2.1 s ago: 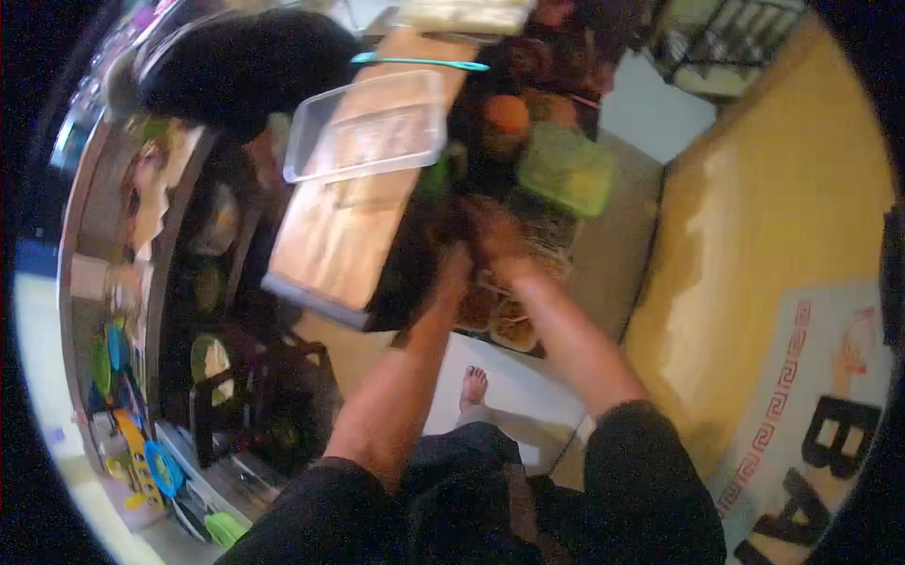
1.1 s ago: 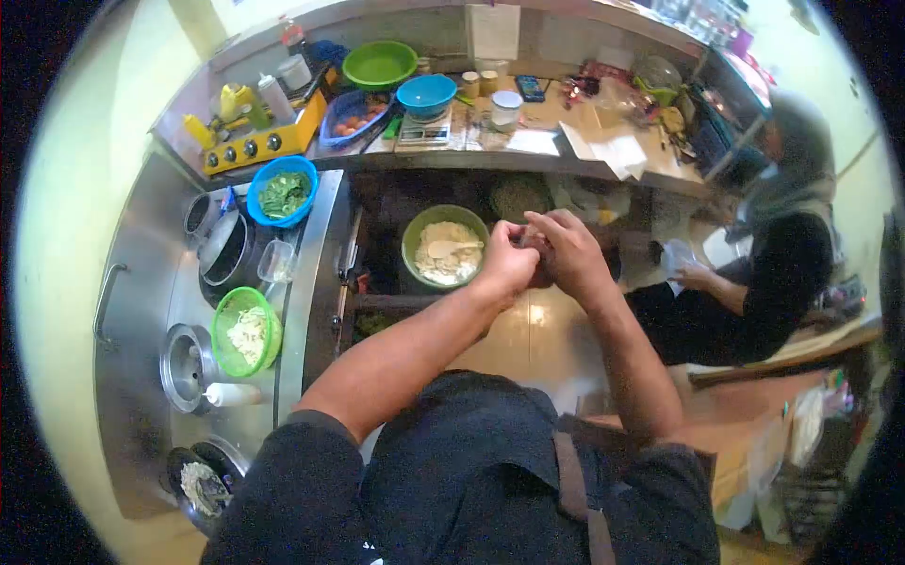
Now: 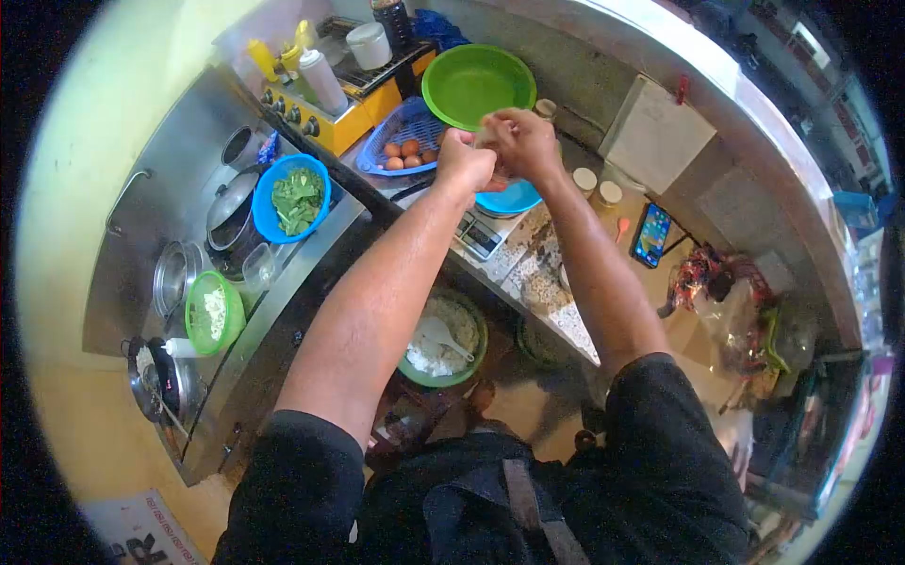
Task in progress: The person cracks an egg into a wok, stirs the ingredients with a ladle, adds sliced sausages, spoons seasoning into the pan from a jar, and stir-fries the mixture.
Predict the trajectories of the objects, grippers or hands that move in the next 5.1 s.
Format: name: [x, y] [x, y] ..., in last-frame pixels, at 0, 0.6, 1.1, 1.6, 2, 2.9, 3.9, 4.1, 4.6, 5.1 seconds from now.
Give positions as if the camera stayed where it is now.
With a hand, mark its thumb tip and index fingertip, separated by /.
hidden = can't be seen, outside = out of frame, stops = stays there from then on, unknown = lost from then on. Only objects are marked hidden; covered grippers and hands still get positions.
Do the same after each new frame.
clear round tub of sausage slices: [491, 158] [382, 241] [361, 350] [359, 360] [372, 356] [410, 449] outside outside outside hidden
left hand: [493, 153]/[476, 141] [370, 256]/[354, 240] [349, 365]/[335, 351] [347, 379]/[333, 360] [360, 374]/[345, 354] [374, 460]/[378, 440] outside outside outside [284, 477]/[281, 465]
right hand: [494, 121]/[497, 117] [511, 112]/[511, 121] [504, 110]/[506, 118] [499, 129]/[506, 136] [501, 128]/[508, 135] [374, 488]/[384, 483] outside outside outside outside

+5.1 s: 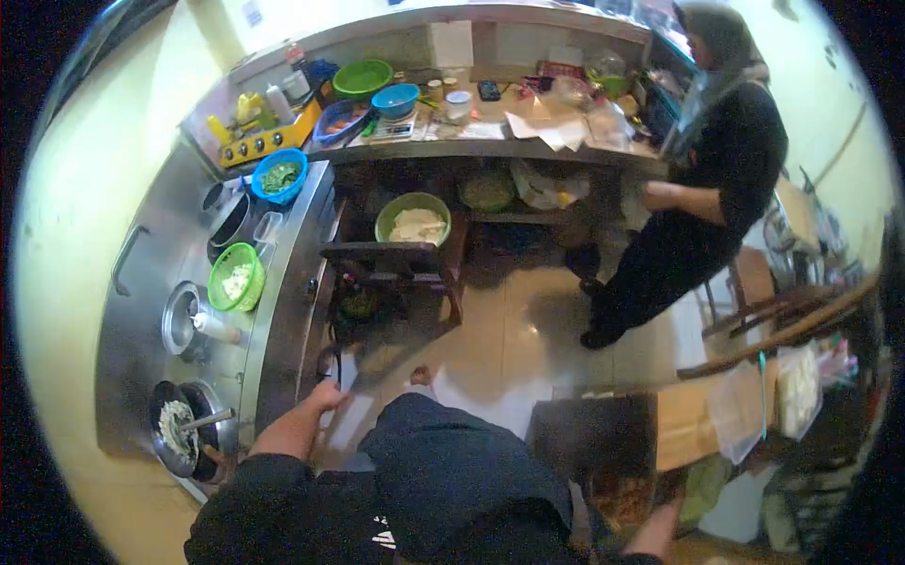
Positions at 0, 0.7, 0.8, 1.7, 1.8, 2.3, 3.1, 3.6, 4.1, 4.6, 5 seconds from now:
small blue plastic bowl: [396, 99] [396, 99] [396, 99] [396, 99] [396, 99] [349, 135] [142, 435] [132, 419] [317, 154] [390, 100] [392, 99]
portion of pink sausage slices: [397, 105] [397, 105] [397, 105] [397, 105] [397, 105] [344, 143] hidden hidden hidden hidden hidden
clear seasoning jar: [458, 106] [458, 106] [458, 106] [458, 106] [458, 106] [458, 106] [458, 106] [458, 106] [458, 106] [458, 109] [400, 128]
round jar lid: [458, 96] [458, 96] [458, 96] [458, 96] [458, 96] [458, 96] [458, 96] [458, 96] [458, 96] [456, 99] [410, 113]
left hand: [349, 395]/[342, 392] [369, 223]/[365, 221] [373, 220]/[368, 218] [366, 218]/[361, 217] [365, 217]/[360, 217] [309, 224]/[303, 222] [155, 445]/[132, 437] [149, 422]/[133, 423] [291, 168]/[298, 163] [376, 106]/[377, 107] [375, 119]/[391, 124]
right hand: [651, 430]/[650, 433] [431, 106]/[441, 117] [416, 81]/[423, 87] [421, 92]/[424, 110] [411, 86]/[415, 102] [367, 133]/[366, 130] [184, 352]/[190, 343] [221, 293]/[231, 283] [401, 142]/[415, 135] [447, 108]/[459, 87] [399, 102]/[411, 97]

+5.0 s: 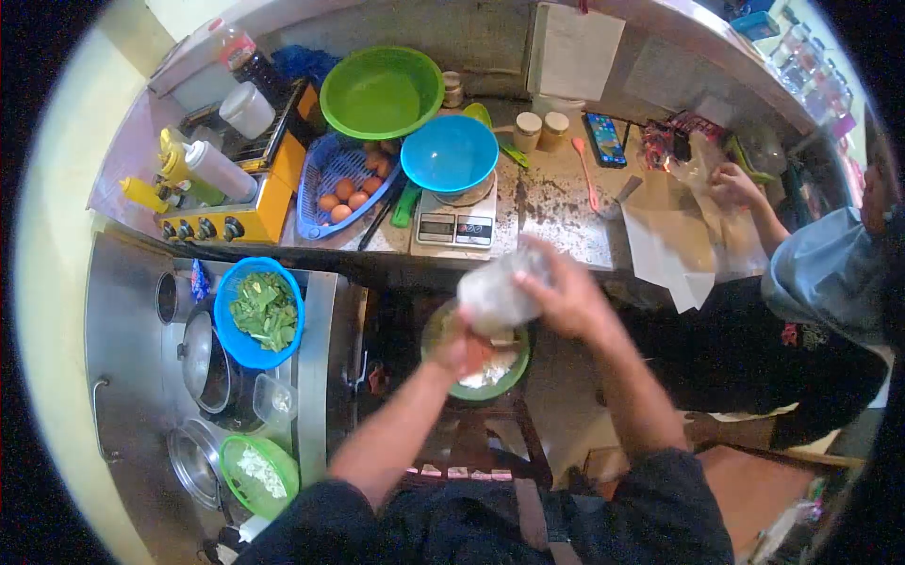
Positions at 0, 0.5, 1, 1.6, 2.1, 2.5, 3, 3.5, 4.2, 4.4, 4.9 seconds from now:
clear seasoning jar: [501, 292] [464, 372] [441, 357] [386, 426] [339, 477] [309, 497] outside outside outside outside outside
round jar lid: [532, 277] [474, 370] [535, 271] [519, 221] stops
small pink plastic spoon: [585, 169] [585, 169] [585, 169] [585, 161] [577, 169] [430, 448] outside outside outside outside outside
left hand: [455, 296]/[478, 275] [439, 337]/[483, 341] [419, 332]/[458, 338] [361, 397]/[403, 390] [313, 458]/[340, 442] [268, 508]/[280, 482] outside outside outside outside outside
right hand: [521, 278]/[534, 236] [477, 410]/[445, 388] [517, 300]/[552, 251] [590, 191]/[597, 191] [580, 198]/[582, 193] [560, 255]/[559, 238] outside outside outside outside outside

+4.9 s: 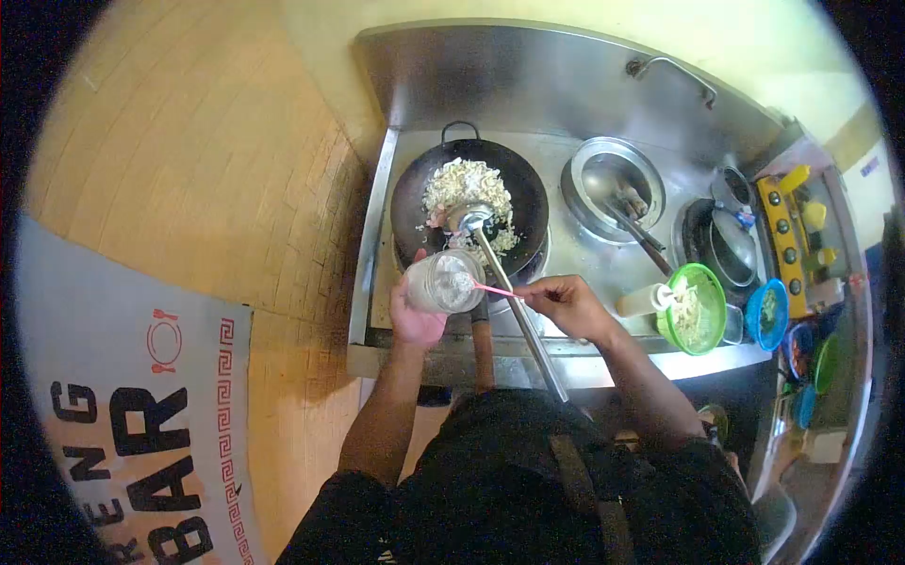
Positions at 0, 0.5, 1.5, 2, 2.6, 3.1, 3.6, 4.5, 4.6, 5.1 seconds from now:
clear seasoning jar: [444, 282] [412, 281] [712, 353] [774, 408] [776, 403] [791, 417] [811, 433] [814, 440] hidden hidden
round jar lid: [775, 443] [775, 443] [775, 443] [777, 444] [789, 419] [790, 416] [803, 435] [818, 438] hidden hidden
small pink plastic spoon: [489, 288] [494, 210] [783, 430] [790, 453] [790, 453] [790, 453] [790, 453] hidden hidden hidden
long-handled metal ladle: [512, 298] [512, 298] [512, 298] [512, 298] [512, 298] [512, 298] [512, 298] [512, 298] [512, 298] [528, 265]
left hand: [402, 277]/[427, 252] [376, 286]/[401, 262] [699, 330]/[697, 316] [766, 380]/[761, 387] [762, 378]/[761, 392] [770, 391]/[763, 406] [779, 442]/[804, 424] [584, 473]/[568, 459] [555, 460]/[540, 452] [479, 394]/[488, 396]
right hand: [528, 300]/[517, 294] [525, 223]/[515, 219] [765, 440]/[769, 438] [779, 438]/[780, 443] [794, 432]/[791, 429] [781, 414]/[788, 404] [799, 430]/[797, 422] [782, 387]/[787, 378] [731, 380]/[730, 356] [566, 334]/[563, 295]

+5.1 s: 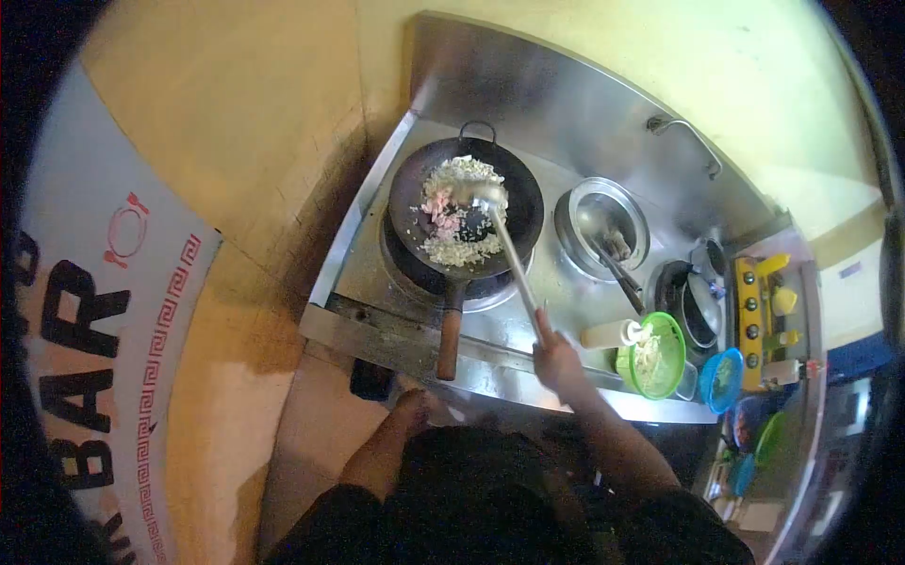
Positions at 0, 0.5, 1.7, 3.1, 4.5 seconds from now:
portion of pink sausage slices: [440, 213] [432, 239] hidden hidden hidden
long-handled metal ladle: [515, 268] [530, 274] [514, 253] [506, 295] [505, 278]
left hand: [425, 392]/[433, 397] [412, 378]/[425, 378] [470, 339]/[468, 349] [453, 344]/[449, 353] [444, 337]/[442, 342]
right hand: [537, 343]/[542, 304] [555, 332]/[555, 294] [535, 326]/[538, 293] [544, 349]/[534, 310] [534, 308]/[528, 304]

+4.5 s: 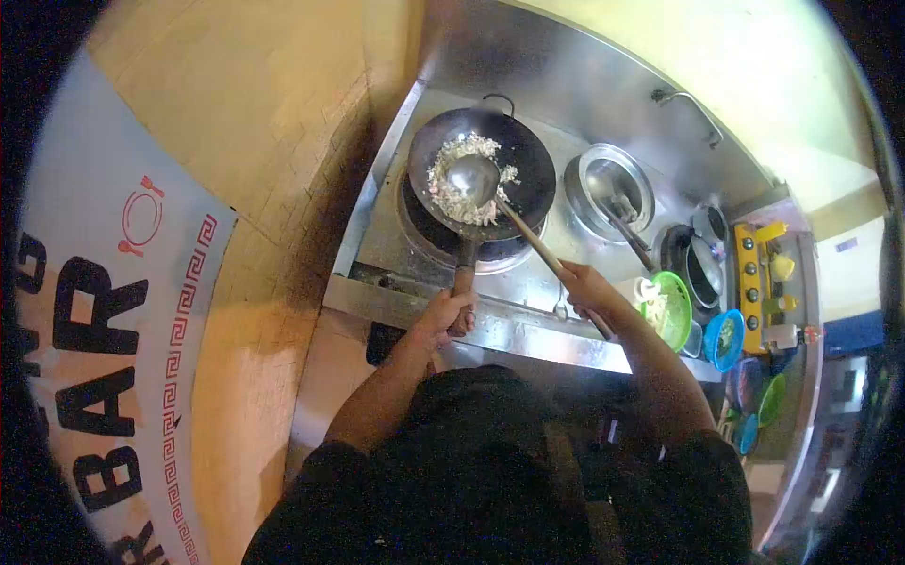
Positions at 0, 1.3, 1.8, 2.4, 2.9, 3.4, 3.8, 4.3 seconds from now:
long-handled metal ladle: [532, 237] [552, 249] [524, 249] [531, 273] [566, 225] [524, 218] [509, 220] [510, 218]
black wok with wooden handle: [479, 172] [490, 190] [482, 179] [491, 181] [487, 180] stops
left hand: [475, 296]/[472, 302] [512, 303]/[508, 310] [489, 298]/[485, 306] [492, 304]/[490, 313] [498, 304]/[495, 307] [483, 299]/[479, 302] stops
right hand: [561, 265]/[553, 262] [589, 302]/[574, 267] [557, 307]/[553, 272] [565, 324]/[555, 290] [606, 278]/[596, 249] [542, 257]/[541, 242] [539, 244]/[534, 254] [553, 267]/[548, 235]

